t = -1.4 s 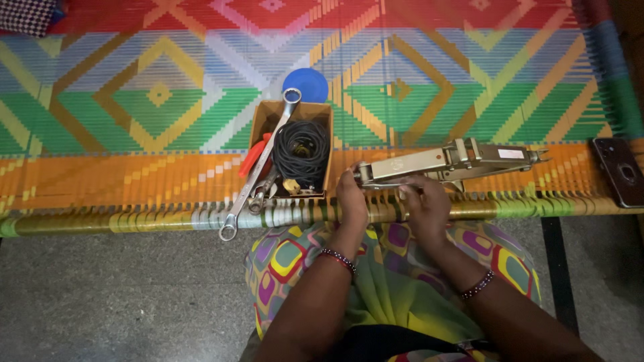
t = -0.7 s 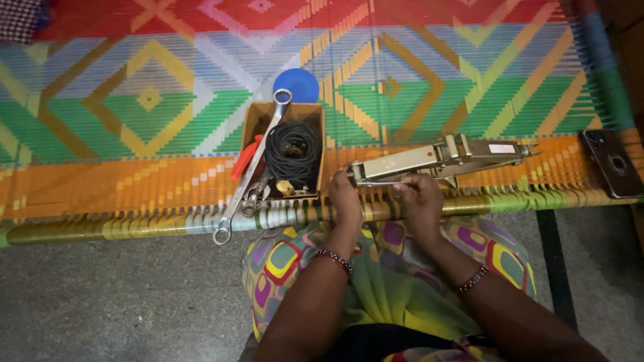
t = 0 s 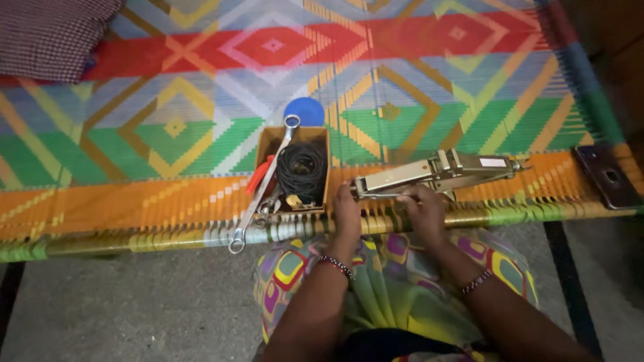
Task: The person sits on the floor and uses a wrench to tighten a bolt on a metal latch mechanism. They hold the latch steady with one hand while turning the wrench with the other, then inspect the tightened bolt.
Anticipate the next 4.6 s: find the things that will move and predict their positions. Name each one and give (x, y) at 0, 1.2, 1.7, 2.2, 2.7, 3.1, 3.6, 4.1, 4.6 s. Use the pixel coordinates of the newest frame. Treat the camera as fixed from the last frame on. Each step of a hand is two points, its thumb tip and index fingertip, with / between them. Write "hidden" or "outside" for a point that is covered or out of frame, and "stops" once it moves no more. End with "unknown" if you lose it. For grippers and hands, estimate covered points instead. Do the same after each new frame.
small flat silver wrench: (385, 195) (379, 199) (373, 201) (382, 195) (381, 194) (383, 192) (368, 210) (353, 213) (358, 215)
left hand: (344, 185)/(356, 182) (340, 184)/(353, 181) (340, 185)/(353, 180) (340, 184)/(353, 180) (340, 184)/(354, 180) (341, 183)/(354, 192) (368, 208)/(371, 211) (348, 212)/(350, 209) (353, 215)/(355, 210)
right hand: (401, 197)/(405, 195) (389, 203)/(389, 195) (385, 215)/(377, 203) (395, 195)/(400, 192) (394, 195)/(400, 193) (394, 194)/(400, 191) (385, 218)/(377, 220) (366, 236)/(360, 233) (373, 222)/(370, 224)

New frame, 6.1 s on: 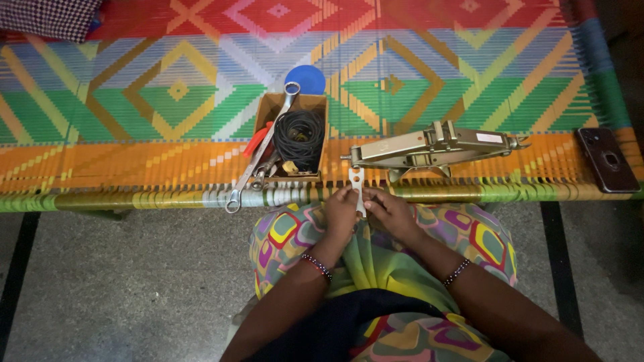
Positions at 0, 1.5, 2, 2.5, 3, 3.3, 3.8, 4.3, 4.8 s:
right hand: (367, 203)/(364, 190) (364, 208)/(360, 190) (362, 209)/(363, 188) (364, 209)/(364, 188) (360, 214)/(364, 184) (358, 213)/(353, 193) (364, 201)/(364, 209) (365, 200)/(366, 207) (367, 197)/(366, 191)

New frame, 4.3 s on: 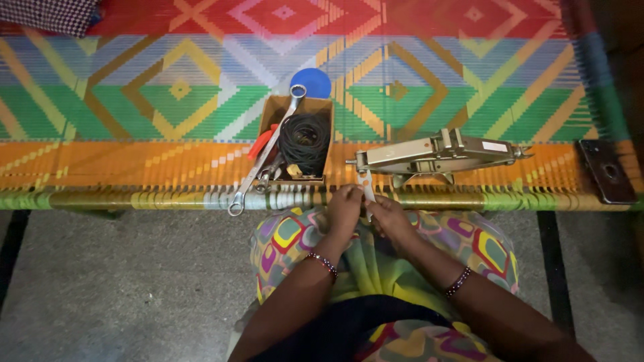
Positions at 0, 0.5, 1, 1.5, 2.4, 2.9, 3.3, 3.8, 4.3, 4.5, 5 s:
right hand: (367, 203)/(368, 210) (369, 200)/(367, 194) (369, 198)/(377, 199) (369, 196)/(374, 196) (367, 201)/(369, 193) (370, 205)/(374, 190) (369, 204)/(370, 191) (363, 200)/(366, 184) (367, 198)/(362, 189) (368, 197)/(357, 192) (366, 196)/(357, 195)

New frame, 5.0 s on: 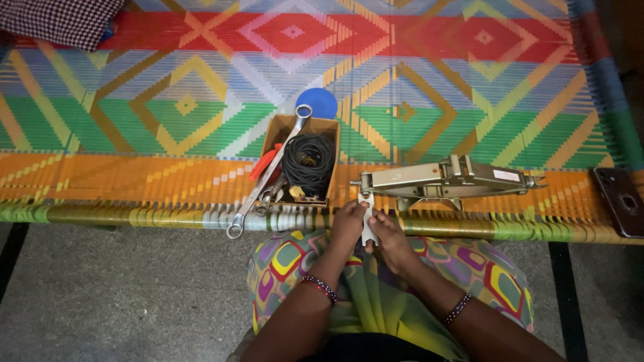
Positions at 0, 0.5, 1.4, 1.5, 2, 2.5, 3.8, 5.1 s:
small flat silver wrench: (367, 218) (370, 217) (372, 217) (371, 218) (375, 211) (391, 214) (387, 231) (400, 222)
left hand: (364, 204)/(369, 207) (366, 204)/(373, 206) (371, 206)/(372, 212) (371, 206)/(371, 212) (353, 199)/(349, 189) (354, 192)/(350, 175) (356, 190)/(359, 186) (362, 197)/(363, 194)
right hand: (370, 218)/(361, 217) (363, 227)/(362, 213) (368, 227)/(365, 209) (370, 228)/(362, 211) (377, 215)/(373, 217) (384, 224)/(382, 215) (390, 229)/(384, 228) (411, 228)/(411, 221)

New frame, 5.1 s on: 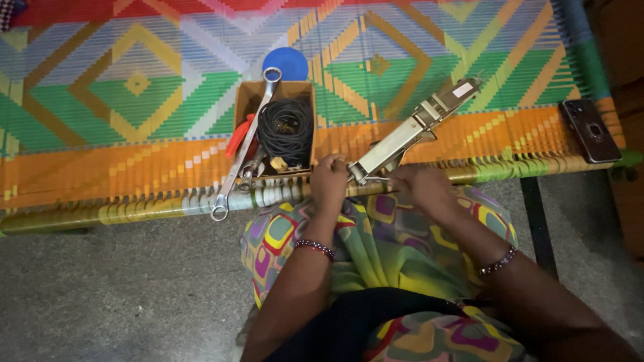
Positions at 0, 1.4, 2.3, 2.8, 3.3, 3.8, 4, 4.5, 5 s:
right hand: (392, 183)/(391, 176) (391, 178)/(380, 171) (390, 200)/(394, 183) (390, 179)/(390, 172) (376, 173)/(379, 169) (377, 174)/(381, 168) (375, 175)/(378, 169) (376, 172)/(380, 168) (388, 177)/(386, 172)

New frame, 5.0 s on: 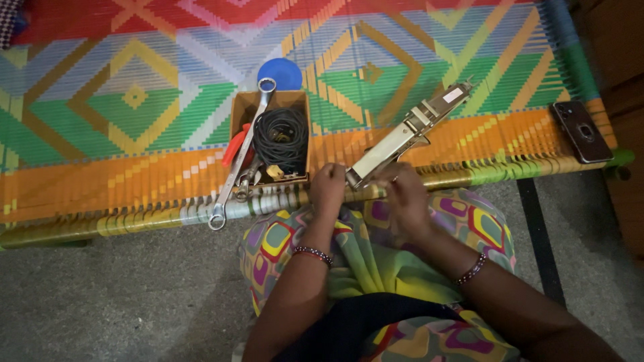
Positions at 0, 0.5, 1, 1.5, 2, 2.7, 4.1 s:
small flat silver wrench: (376, 181) (386, 176) (347, 161) (345, 165) hidden hidden hidden
left hand: (341, 162)/(342, 172) (329, 158)/(340, 172) (322, 157)/(344, 172) (322, 157)/(342, 169) (327, 155)/(341, 171) (328, 158)/(338, 174) (334, 168)/(343, 172)
right hand: (384, 184)/(382, 179) (393, 171)/(394, 167) (346, 152)/(347, 144) (344, 159)/(347, 150) (334, 179)/(337, 168) (341, 190)/(341, 177) (332, 170)/(331, 159)

